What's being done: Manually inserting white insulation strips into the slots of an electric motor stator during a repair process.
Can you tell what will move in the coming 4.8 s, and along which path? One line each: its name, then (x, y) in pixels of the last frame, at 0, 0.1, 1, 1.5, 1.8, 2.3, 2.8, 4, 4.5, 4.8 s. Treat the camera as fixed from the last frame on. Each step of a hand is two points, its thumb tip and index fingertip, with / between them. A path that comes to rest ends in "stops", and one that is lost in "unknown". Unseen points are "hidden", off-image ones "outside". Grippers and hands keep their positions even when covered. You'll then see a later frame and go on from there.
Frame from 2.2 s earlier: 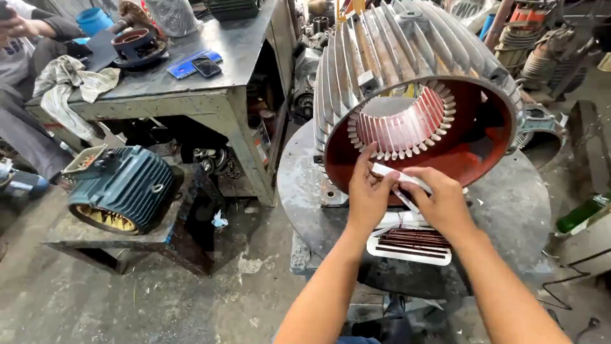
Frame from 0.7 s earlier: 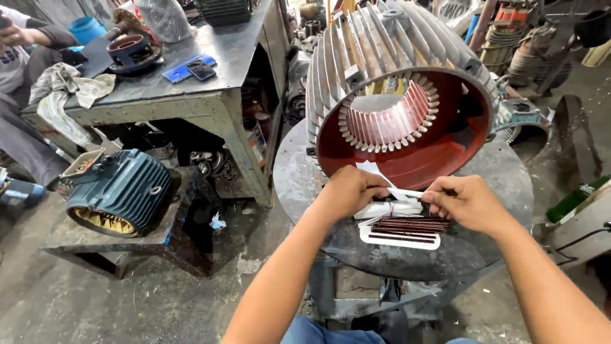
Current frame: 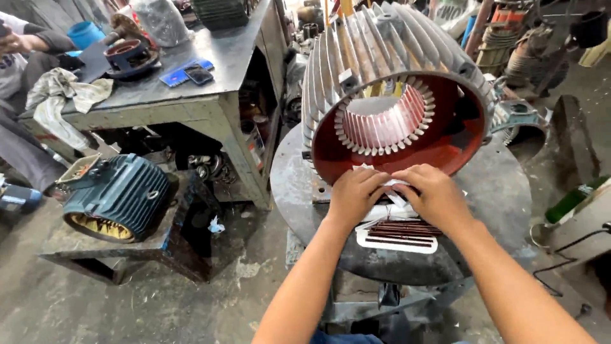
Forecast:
white insulation strip: (393, 183) (391, 182) (387, 182) (387, 183) (391, 182) (391, 188) (387, 184) (393, 167) stops
white insulation strip: (397, 200) (397, 200) (397, 200) (397, 200) (397, 200) (397, 200) (397, 200) (397, 200) (376, 170) (376, 170)
left hand: (392, 187)/(390, 178) (392, 187)/(388, 176) (382, 182)/(380, 178) (379, 183)/(379, 183) (376, 181)/(376, 184) (388, 189)/(387, 186) (380, 186)/(378, 183) (376, 187)/(381, 182) (377, 181)/(374, 172) (373, 177)/(367, 158)
right hand: (397, 186)/(396, 178) (398, 186)/(398, 181) (397, 187)/(396, 182) (399, 185)/(399, 183) (405, 186)/(408, 174) (398, 190)/(399, 191) (408, 186)/(412, 172) (417, 156)/(434, 173) (376, 176)/(377, 165) (382, 173)/(376, 168)

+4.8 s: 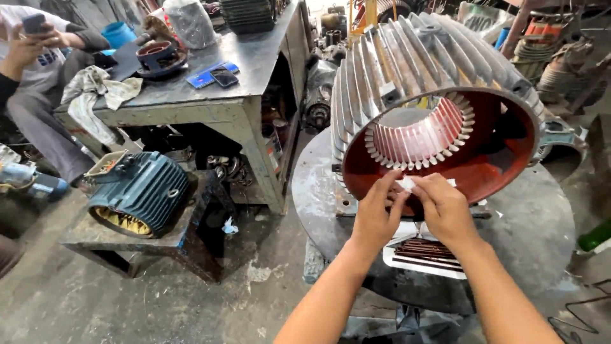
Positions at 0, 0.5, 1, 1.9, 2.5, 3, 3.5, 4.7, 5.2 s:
white insulation strip: (407, 184) (421, 204) (420, 205) (425, 214) (425, 207) (427, 209) (434, 203) (423, 200) (417, 204)
left hand: (404, 191)/(399, 171) (417, 204)/(419, 198) (414, 202)/(415, 205) (429, 220)/(423, 209) (411, 203)/(414, 205) (410, 203)/(413, 206) (409, 205)/(415, 197) (400, 200)/(401, 198) (405, 202)/(410, 201)
right hand: (412, 187)/(406, 182) (433, 207)/(430, 206) (426, 211)/(427, 213) (431, 217)/(428, 213) (436, 208)/(436, 209) (446, 209)/(441, 215) (454, 209)/(452, 201) (434, 210)/(433, 192) (422, 214)/(421, 203)

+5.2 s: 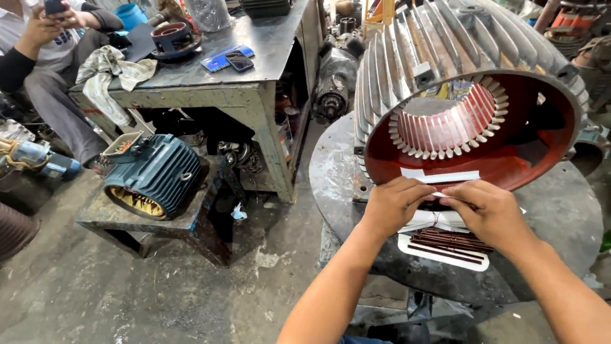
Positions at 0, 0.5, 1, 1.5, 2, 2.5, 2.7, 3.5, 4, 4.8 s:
white insulation strip: (439, 195) (449, 190) (441, 174) (438, 164) stops
tied bundle of white strips: (434, 220) (434, 220) (434, 220) (433, 220) (440, 225) (426, 227) (430, 227) (452, 236) (441, 211) (431, 221)
small white paper scrap: (412, 174) (412, 174) (412, 174) (412, 174) (412, 174) (412, 190) (419, 197) (545, 193) stops
left hand: (427, 193)/(433, 191) (428, 190)/(429, 183) (407, 180)/(421, 172) (398, 188)/(418, 188) (425, 217)/(426, 213) (426, 223)/(423, 217) (431, 231)/(426, 217) (425, 243)/(437, 220) (415, 208)/(420, 199) (421, 228)/(418, 213)
right hand: (444, 205)/(444, 194) (466, 201)/(465, 186) (464, 186)/(463, 169) (443, 215)/(441, 211) (444, 229)/(444, 217) (421, 195)/(417, 186) (427, 205)/(429, 200) (597, 208)/(589, 191) (537, 211)/(529, 211) (448, 218)/(448, 217)

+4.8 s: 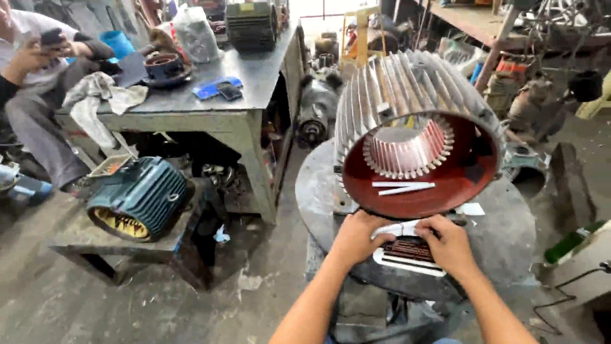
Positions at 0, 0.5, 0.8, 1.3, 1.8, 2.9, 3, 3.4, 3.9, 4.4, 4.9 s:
white insulation strip: hidden hidden (445, 220) (427, 211) (398, 210) (405, 215) (404, 217) (405, 218) (409, 219) (412, 218) (402, 222)
tied bundle of white strips: (401, 229) (411, 228) (412, 224) (406, 225) (404, 219) stops
left hand: (394, 237)/(391, 225) (388, 242)/(394, 224) (386, 235)/(390, 220) (371, 227)/(387, 211) (393, 211)/(394, 201) (394, 214)/(392, 210) (393, 215)/(390, 211) (391, 215)/(389, 211) (390, 214)/(389, 212) (391, 215)/(389, 210) (395, 219)/(395, 217)
right hand: (417, 229)/(416, 228) (429, 225)/(428, 234) (469, 216)/(465, 212) (438, 205)/(446, 214) (398, 220)/(396, 208) (419, 224)/(416, 216) (417, 224)/(415, 221) (425, 227)/(424, 222) (441, 229)/(434, 223) (441, 225)/(434, 222) (412, 231)/(411, 224)

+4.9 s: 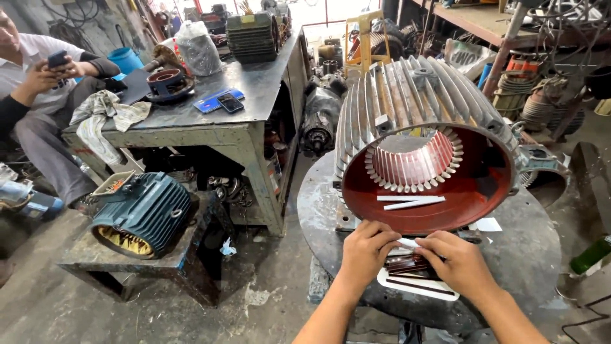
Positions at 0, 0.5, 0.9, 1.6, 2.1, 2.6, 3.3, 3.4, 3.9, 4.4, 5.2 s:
white insulation strip: (408, 243) (416, 239) (417, 245) (413, 204) (406, 202) (402, 208) (408, 208) stops
left hand: (400, 239)/(399, 237) (404, 241)/(399, 230) (404, 242)/(411, 244) (399, 234)/(390, 218) (406, 249)/(399, 243) (401, 248)/(399, 244) (398, 251)/(401, 239) (396, 247)/(400, 241) (388, 238)/(395, 236) (403, 248)/(400, 236) (407, 252)/(392, 243)
right hand: (419, 251)/(417, 244) (431, 247)/(429, 236) (422, 255)/(422, 247) (433, 207)/(433, 202) (425, 209)/(424, 201) (423, 211)/(422, 202) (417, 246)/(412, 240) (418, 248)/(413, 239) (426, 244)/(429, 237) (432, 234)/(431, 239) (427, 230)/(425, 218)

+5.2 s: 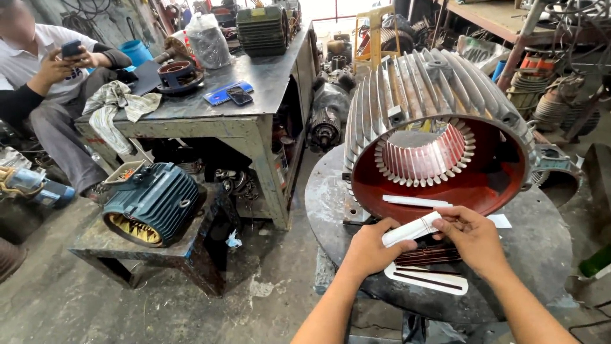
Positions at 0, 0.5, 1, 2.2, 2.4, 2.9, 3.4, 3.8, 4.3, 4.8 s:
white insulation strip: hidden hidden hidden hidden (452, 221) (456, 221) (460, 220) (470, 221) (459, 211) (425, 229)
tied bundle of white strips: (411, 229) (413, 230) (417, 233) (417, 232) (418, 230) (419, 230) (419, 230) (419, 231) (414, 240) (416, 244)
left hand: (416, 244)/(401, 236) (413, 242)/(403, 238) (417, 247)/(406, 234) (417, 246)/(407, 235) (406, 234)/(405, 233) (406, 234)/(404, 234) (407, 235)/(404, 234) (407, 235)/(404, 235) (405, 241)/(401, 226) (415, 240)/(411, 229)
right hand: (436, 224)/(434, 211) (435, 228)/(439, 226) (437, 233)/(442, 223) (448, 228)/(446, 222) (455, 223)/(458, 218) (460, 222)/(465, 221) (472, 218)/(477, 216) (491, 216)/(497, 211) (506, 218)/(497, 220) (436, 218)/(435, 227)

